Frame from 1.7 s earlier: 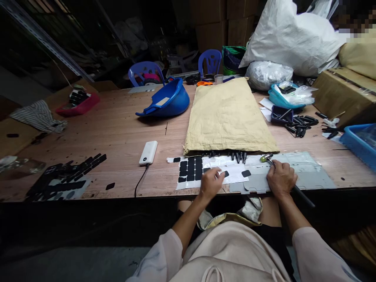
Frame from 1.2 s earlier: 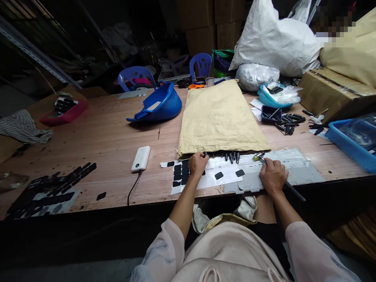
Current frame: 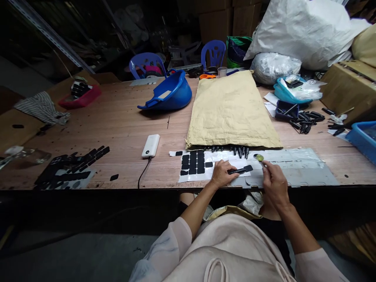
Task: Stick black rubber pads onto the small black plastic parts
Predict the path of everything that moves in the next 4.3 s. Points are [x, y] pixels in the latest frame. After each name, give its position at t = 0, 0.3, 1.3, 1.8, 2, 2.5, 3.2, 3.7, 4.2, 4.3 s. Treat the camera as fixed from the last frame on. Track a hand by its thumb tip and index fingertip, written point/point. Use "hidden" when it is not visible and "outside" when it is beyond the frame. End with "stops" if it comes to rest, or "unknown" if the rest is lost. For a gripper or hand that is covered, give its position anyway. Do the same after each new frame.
small hammer with yellow-green head: [274, 179] [261, 191] [284, 179] [286, 175] stops
black pen-shaped plastic part: hidden hidden hidden hidden hidden hidden [212, 150] [225, 162] [237, 169] [237, 168]
left hand: [238, 175]/[237, 171] [238, 175]/[238, 171] [237, 173]/[237, 171] [234, 168]/[234, 173] [236, 174]/[236, 176] [225, 202]/[224, 202] [213, 152]/[213, 150] [223, 167]/[223, 167] [233, 173]/[233, 169] [235, 172]/[234, 169]
right hand: [264, 168]/[261, 161] [250, 177]/[246, 170] [271, 165]/[268, 159] [274, 161]/[273, 156] stops

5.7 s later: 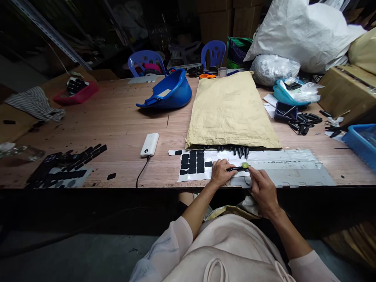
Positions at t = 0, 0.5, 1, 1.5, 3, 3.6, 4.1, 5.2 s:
small hammer with yellow-green head: [263, 190] [290, 173] [289, 173] [288, 173] [288, 172] [270, 179] [259, 188] [285, 175]
left hand: [236, 171]/[236, 167] [232, 164]/[231, 170] [231, 164]/[229, 171] [227, 198]/[227, 198] [234, 171]/[235, 168] [236, 172]/[237, 167] [237, 171]/[237, 167] [235, 173]/[236, 167]
right hand: [253, 174]/[247, 166] [278, 159]/[277, 154] [277, 158]/[277, 154] [277, 158]/[277, 154] [276, 159]/[277, 153] [259, 167]/[256, 161] [246, 174]/[241, 168] [273, 160]/[272, 156]

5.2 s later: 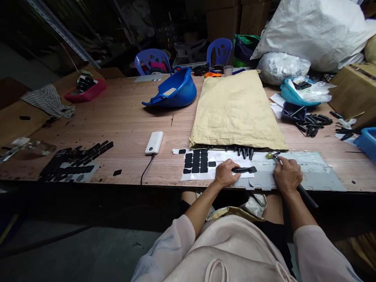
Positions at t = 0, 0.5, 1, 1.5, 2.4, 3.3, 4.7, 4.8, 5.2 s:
small hammer with yellow-green head: [291, 178] [289, 178] [289, 177] [289, 177] [289, 177] [263, 188] [294, 181] stops
black pen-shaped plastic part: [241, 170] [245, 195] hidden hidden hidden hidden hidden hidden hidden
black pen-shaped plastic part: hidden hidden hidden [224, 147] [240, 170] [238, 169] [240, 170] [240, 169] [240, 200]
left hand: [239, 174]/[241, 168] [239, 195]/[241, 192] [229, 204]/[233, 202] [227, 148]/[226, 149] [238, 173]/[238, 169] [240, 173]/[239, 168] [238, 174]/[237, 169] [238, 173]/[237, 169] [236, 200]/[238, 198]
right hand: [279, 162]/[278, 158] [277, 161]/[278, 157] [277, 161]/[278, 157] [277, 161]/[278, 157] [277, 162]/[278, 157] [250, 175]/[246, 167] [281, 164]/[281, 159] stops

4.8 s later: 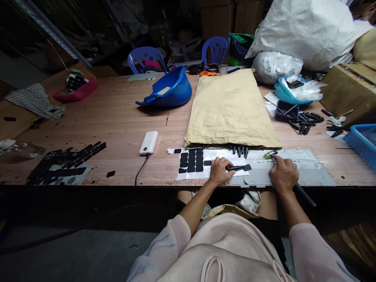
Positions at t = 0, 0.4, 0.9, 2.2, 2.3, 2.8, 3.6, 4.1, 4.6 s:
small hammer with yellow-green head: [288, 177] [287, 177] [287, 178] [287, 178] [287, 177] [256, 186] [259, 185] [290, 177] [289, 179]
black pen-shaped plastic part: [235, 168] [235, 197] hidden hidden hidden hidden hidden hidden hidden
left hand: [233, 171]/[232, 167] [232, 198]/[234, 195] [232, 192]/[235, 189] [231, 169]/[231, 165] [231, 169]/[231, 165] [233, 170]/[233, 165] [234, 170]/[233, 165] [231, 172]/[232, 165] [232, 171]/[232, 168]
right hand: [275, 162]/[275, 156] [274, 163]/[274, 156] [275, 162]/[274, 156] [275, 162]/[274, 156] [276, 162]/[274, 156] [244, 170]/[239, 164] [247, 169]/[243, 163] [277, 162]/[276, 157] [277, 162]/[277, 157]

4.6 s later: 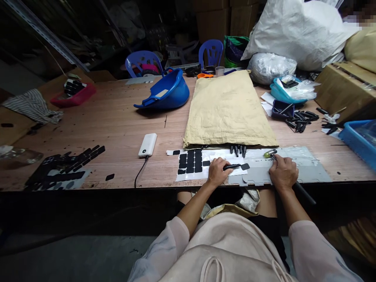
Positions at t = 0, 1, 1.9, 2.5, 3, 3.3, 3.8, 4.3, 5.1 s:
small hammer with yellow-green head: [287, 176] [287, 176] [287, 176] [279, 176] [256, 186] [260, 186] [282, 174] [285, 173] [285, 173]
black pen-shaped plastic part: hidden [203, 151] [232, 170] [234, 168] [232, 168] [233, 168] [234, 168] [234, 164] hidden
left hand: [231, 171]/[231, 168] [207, 151]/[207, 150] [228, 173]/[229, 171] [234, 171]/[233, 168] [235, 171]/[234, 168] [235, 171]/[234, 168] [235, 172]/[234, 167] [230, 164]/[231, 169] [222, 198]/[222, 202]
right hand: [275, 160]/[274, 155] [274, 161]/[274, 156] [275, 161]/[274, 156] [269, 161]/[267, 155] [244, 174]/[238, 165] [248, 173]/[242, 164] [268, 160]/[266, 154] [272, 158]/[271, 153] [272, 158]/[272, 154]

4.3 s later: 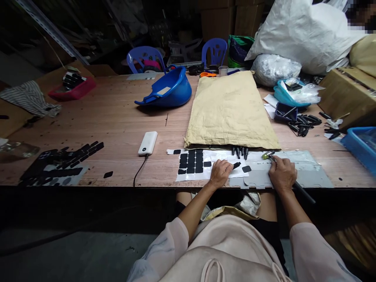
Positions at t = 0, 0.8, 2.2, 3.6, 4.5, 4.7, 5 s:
small hammer with yellow-green head: [287, 177] [287, 177] [287, 177] [262, 187] [290, 178] stops
black pen-shaped plastic part: hidden hidden [238, 168] [236, 168] [237, 169] [237, 168] [243, 194]
left hand: [231, 166]/[232, 170] [221, 199]/[221, 203] [236, 171]/[234, 167] [236, 171]/[236, 168] [235, 172]/[235, 168] [235, 170]/[235, 168] [236, 194]/[238, 192]
right hand: [273, 161]/[273, 156] [273, 161]/[274, 157] [273, 161]/[274, 157] [249, 172]/[246, 165] [277, 162]/[276, 157] stops

